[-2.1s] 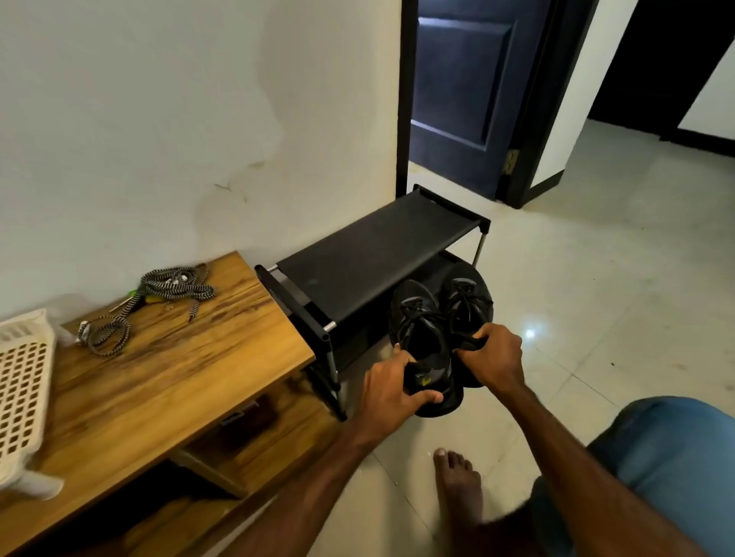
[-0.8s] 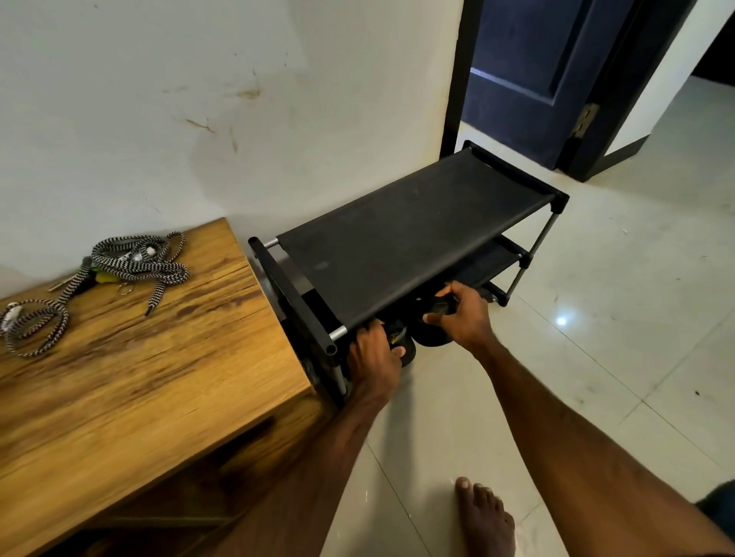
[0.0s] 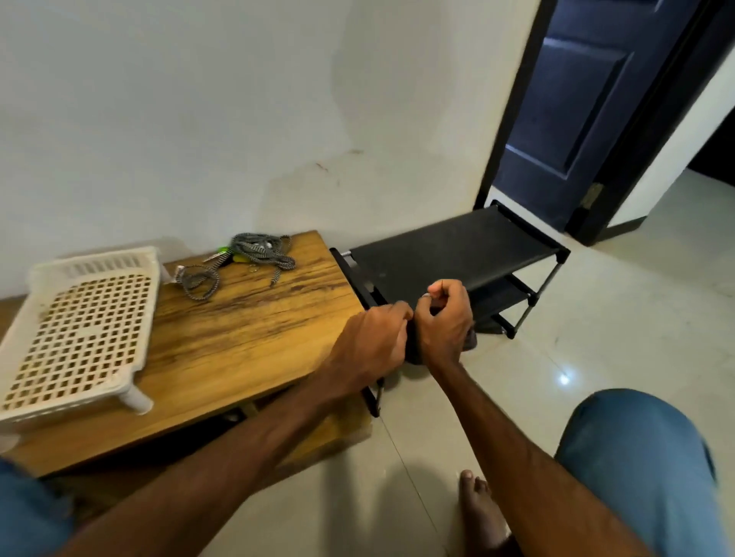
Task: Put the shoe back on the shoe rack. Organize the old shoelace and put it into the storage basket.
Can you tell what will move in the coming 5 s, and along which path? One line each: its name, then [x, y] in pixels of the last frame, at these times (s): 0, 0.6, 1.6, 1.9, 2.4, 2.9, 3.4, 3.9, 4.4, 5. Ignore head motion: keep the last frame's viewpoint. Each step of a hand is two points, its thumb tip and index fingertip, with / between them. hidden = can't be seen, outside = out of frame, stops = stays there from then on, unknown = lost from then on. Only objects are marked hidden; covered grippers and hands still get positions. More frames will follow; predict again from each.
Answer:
black-and-white striped shoelace: [212, 270] [212, 270] [247, 240] [259, 289] [280, 267] [283, 259] [265, 264] [241, 247] [250, 254] [241, 262]
left hand: [408, 323]/[410, 317] [252, 290]/[257, 292] [216, 224]/[224, 221] [224, 238]/[230, 236] [273, 233]/[289, 243] [277, 242]/[302, 210] [244, 267]/[278, 270] [239, 216]/[259, 212] [251, 217]/[264, 253] [238, 231]/[256, 250]
right hand: [428, 299]/[431, 293] [286, 277]/[272, 261] [271, 222]/[273, 232] [273, 238]/[268, 254] [302, 202]/[299, 213] [290, 230]/[287, 238] [270, 232]/[268, 250] [248, 253]/[250, 272] [260, 218]/[260, 236] [246, 238]/[245, 253]

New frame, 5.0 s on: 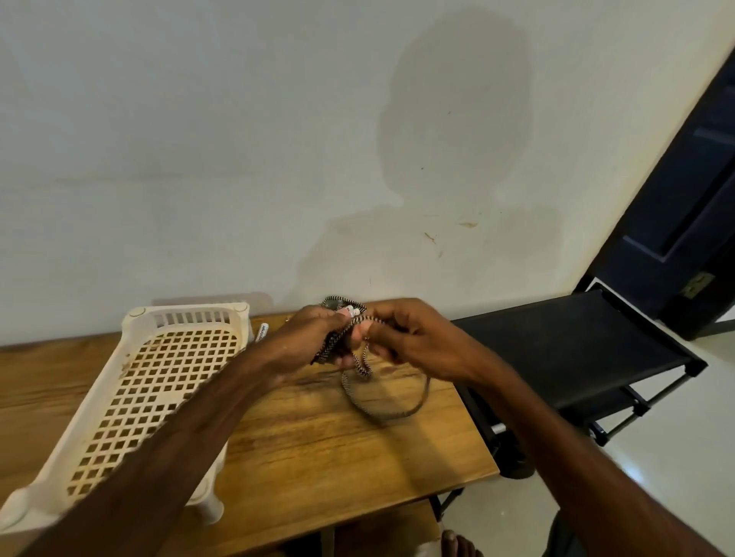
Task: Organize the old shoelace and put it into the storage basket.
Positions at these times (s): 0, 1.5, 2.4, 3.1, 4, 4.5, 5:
black-and-white striped shoelace: [345, 342] [348, 324] [356, 335] [345, 334] [314, 355] [316, 344] [273, 316]
cream plastic storage basket: [149, 402] [149, 402] [149, 402] [149, 402] [142, 407] [198, 393] [212, 387]
left hand: [349, 308]/[367, 334] [336, 279]/[380, 298] [370, 299]/[353, 335] [357, 307]/[337, 341] [262, 348]/[241, 341] [281, 352]/[258, 340] [269, 286]/[269, 285]
right hand: [365, 326]/[359, 341] [358, 356]/[354, 371] [377, 323]/[357, 326] [367, 336]/[351, 334] [325, 341]/[332, 355] [328, 333]/[332, 345] [286, 304]/[292, 322]

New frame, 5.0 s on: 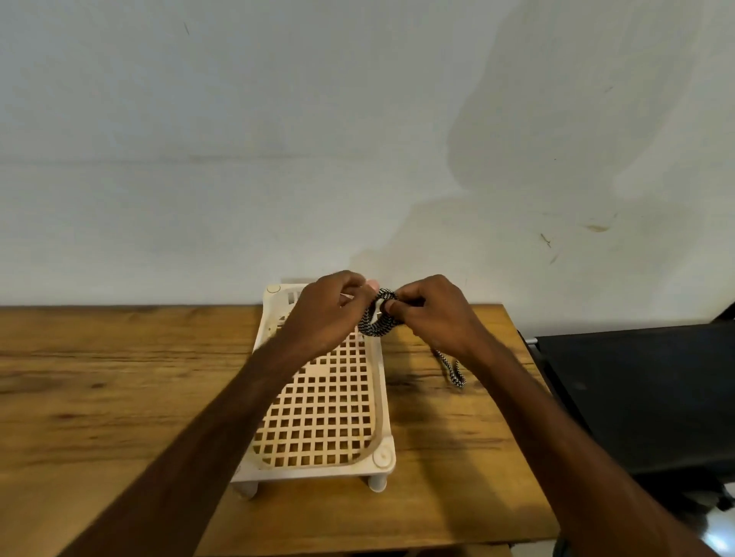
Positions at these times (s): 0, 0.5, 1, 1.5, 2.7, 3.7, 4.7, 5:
black-and-white striped shoelace: [378, 314] [323, 298] [307, 318] [300, 310] [295, 317] stops
black-and-white striped shoelace: [450, 368] [450, 368] [450, 368] [450, 368] [492, 361] [543, 403] [569, 341] [612, 337]
left hand: [373, 281]/[369, 279] [327, 288]/[317, 278] [306, 300]/[293, 298] [295, 301]/[281, 286] [451, 352]/[466, 334] [441, 325]/[441, 342] [364, 258]/[379, 258] [420, 293]/[407, 268]
right hand: [387, 301]/[391, 320] [339, 294]/[338, 304] [345, 302]/[345, 298] [352, 308]/[345, 308] [451, 356]/[449, 372] [466, 338]/[457, 352] [509, 311]/[471, 321] [530, 284]/[503, 279]

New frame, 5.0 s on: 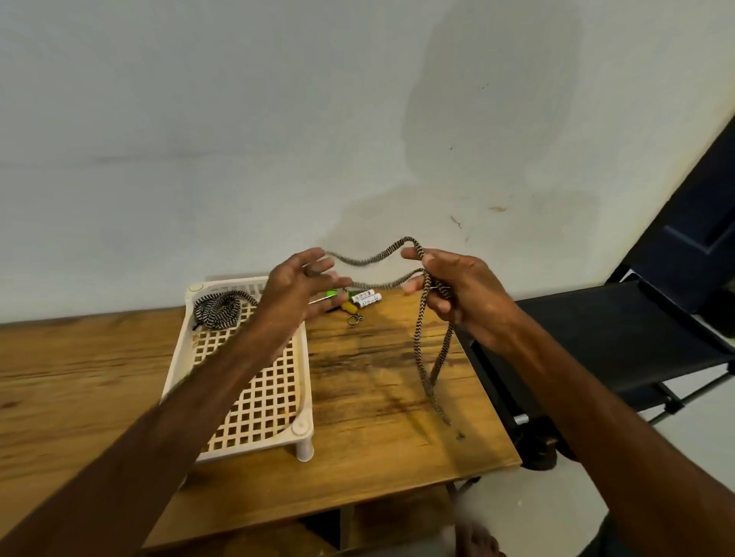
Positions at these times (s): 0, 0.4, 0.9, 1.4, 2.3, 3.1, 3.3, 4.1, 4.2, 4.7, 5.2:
black-and-white striped shoelace: [416, 281] [399, 327] [395, 323] [377, 336] [380, 333] [348, 314] [330, 324] [377, 342] [347, 306] [347, 317] [332, 303]
left hand: [334, 275]/[325, 255] [356, 307]/[354, 286] [395, 314]/[410, 334] [365, 286]/[364, 319] [371, 349]/[395, 331] [354, 328]/[385, 275] [327, 325]/[356, 273] [359, 301]/[382, 311] [356, 291]/[380, 284] [349, 305]/[368, 319] [342, 280]/[364, 275]
right hand: [427, 259]/[407, 256] [422, 288]/[413, 296] [416, 264]/[406, 262] [372, 303]/[362, 304] [381, 288]/[365, 284] [360, 329]/[356, 333] [341, 358]/[334, 366] [368, 299]/[360, 301] [350, 318]/[348, 328] [375, 295]/[367, 309] [335, 343]/[331, 357]

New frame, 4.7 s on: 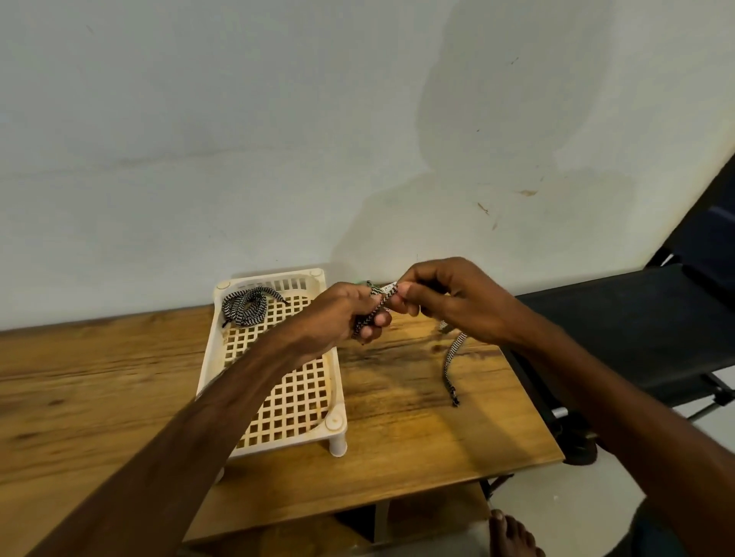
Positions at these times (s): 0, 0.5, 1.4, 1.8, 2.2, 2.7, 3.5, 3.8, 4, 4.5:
black-and-white striped shoelace: [377, 310] [361, 297] [362, 304] [388, 303] [354, 299] [376, 314] [365, 313] [367, 301] [368, 317] [358, 305]
left hand: [378, 298]/[398, 311] [370, 273]/[392, 266] [372, 283]/[393, 291] [400, 278]/[417, 297] [359, 272]/[384, 280] [384, 277]/[401, 324] [390, 280]/[368, 320] [383, 277]/[357, 319] [376, 283]/[365, 318] [360, 261]/[366, 278]
right hand: [405, 287]/[397, 302] [366, 337]/[362, 352] [372, 326]/[370, 351] [408, 282]/[406, 302] [365, 338]/[361, 359] [405, 295]/[392, 286] [388, 307]/[374, 299] [383, 304]/[377, 302] [377, 305]/[371, 305] [377, 292]/[371, 294]

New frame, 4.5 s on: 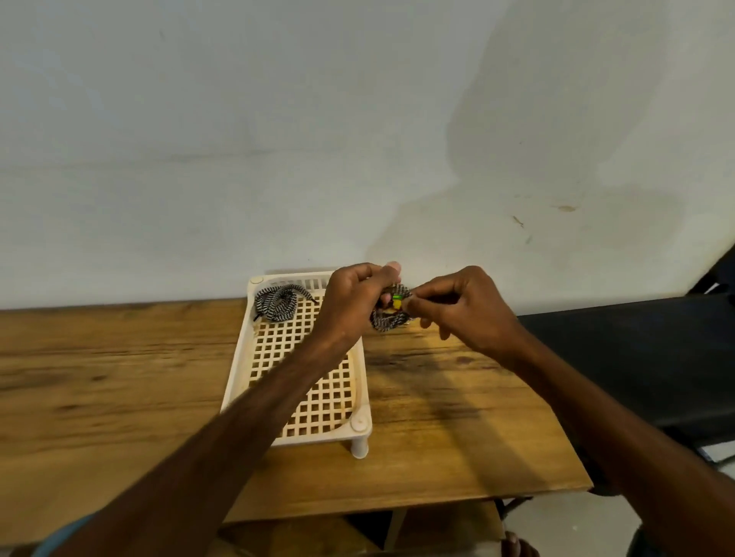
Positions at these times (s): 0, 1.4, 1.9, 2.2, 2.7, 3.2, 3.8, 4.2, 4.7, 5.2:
black-and-white striped shoelace: [390, 310] [325, 296] [323, 300] [317, 299] [305, 298] stops
small white battery: [420, 294] [420, 294] [420, 294] [420, 294] [415, 296] [430, 321] [365, 282] [300, 284] hidden hidden
small white battery: [423, 300] [423, 300] [423, 300] [423, 300] [421, 300] [434, 316] [375, 271] [344, 271] [314, 312] [329, 316]
left hand: [395, 267]/[399, 283] [320, 280]/[315, 276] [309, 282]/[299, 285] [329, 273]/[324, 275] [362, 307]/[359, 295] [356, 309]/[355, 302] [366, 284]/[360, 279] [302, 296]/[296, 284] [298, 335]/[281, 320] [300, 334]/[277, 316]
right hand: [409, 298]/[403, 300] [368, 278]/[366, 277] [374, 279]/[371, 278] [425, 283]/[413, 279] [411, 305]/[412, 294] [421, 333]/[438, 323] [363, 272]/[369, 288] [333, 271]/[341, 275] [312, 319]/[317, 306] [319, 319]/[331, 295]

